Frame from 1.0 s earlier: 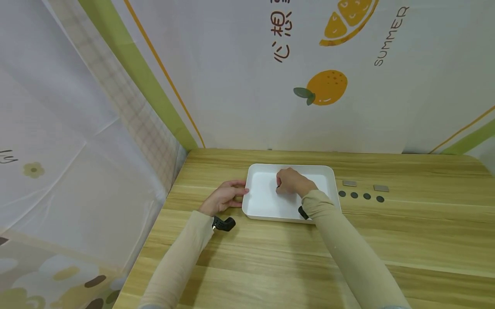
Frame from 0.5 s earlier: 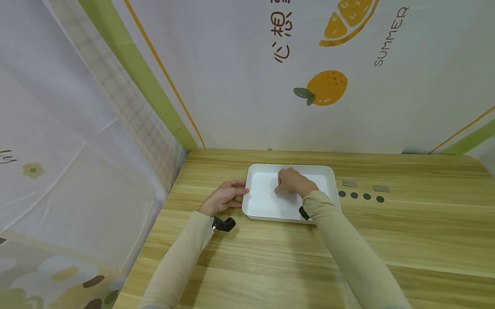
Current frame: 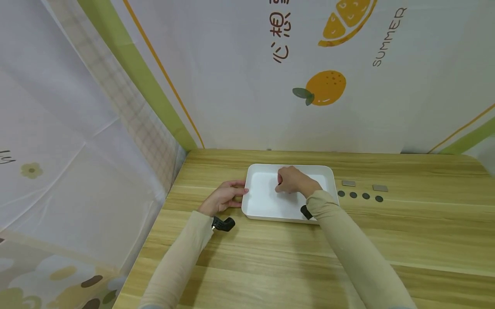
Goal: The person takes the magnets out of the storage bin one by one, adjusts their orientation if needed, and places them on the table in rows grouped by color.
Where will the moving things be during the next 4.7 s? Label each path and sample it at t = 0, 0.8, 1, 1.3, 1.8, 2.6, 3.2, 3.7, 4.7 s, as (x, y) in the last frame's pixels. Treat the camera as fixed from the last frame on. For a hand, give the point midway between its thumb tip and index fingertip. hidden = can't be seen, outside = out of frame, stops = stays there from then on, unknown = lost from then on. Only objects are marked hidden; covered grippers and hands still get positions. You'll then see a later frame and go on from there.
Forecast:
dark round magnet: hidden (285, 178) (284, 178) (286, 178) (290, 177) (297, 181) (304, 180) (311, 180) (337, 179)
right hand: (277, 188) (275, 184) (275, 184) (276, 183) (281, 181) (290, 184) (297, 184) (304, 184) (331, 181)

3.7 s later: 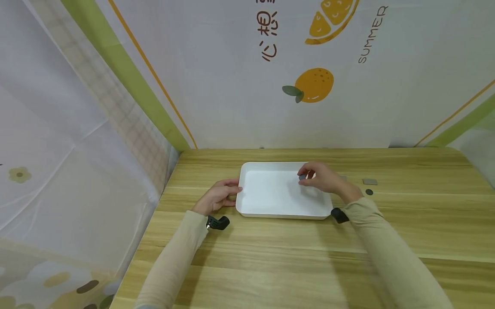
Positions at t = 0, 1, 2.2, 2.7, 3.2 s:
dark round magnet: (302, 177) (328, 175) (364, 181) (375, 186) (381, 190)
right hand: (296, 180) (322, 177) (358, 183) (369, 188) (376, 191)

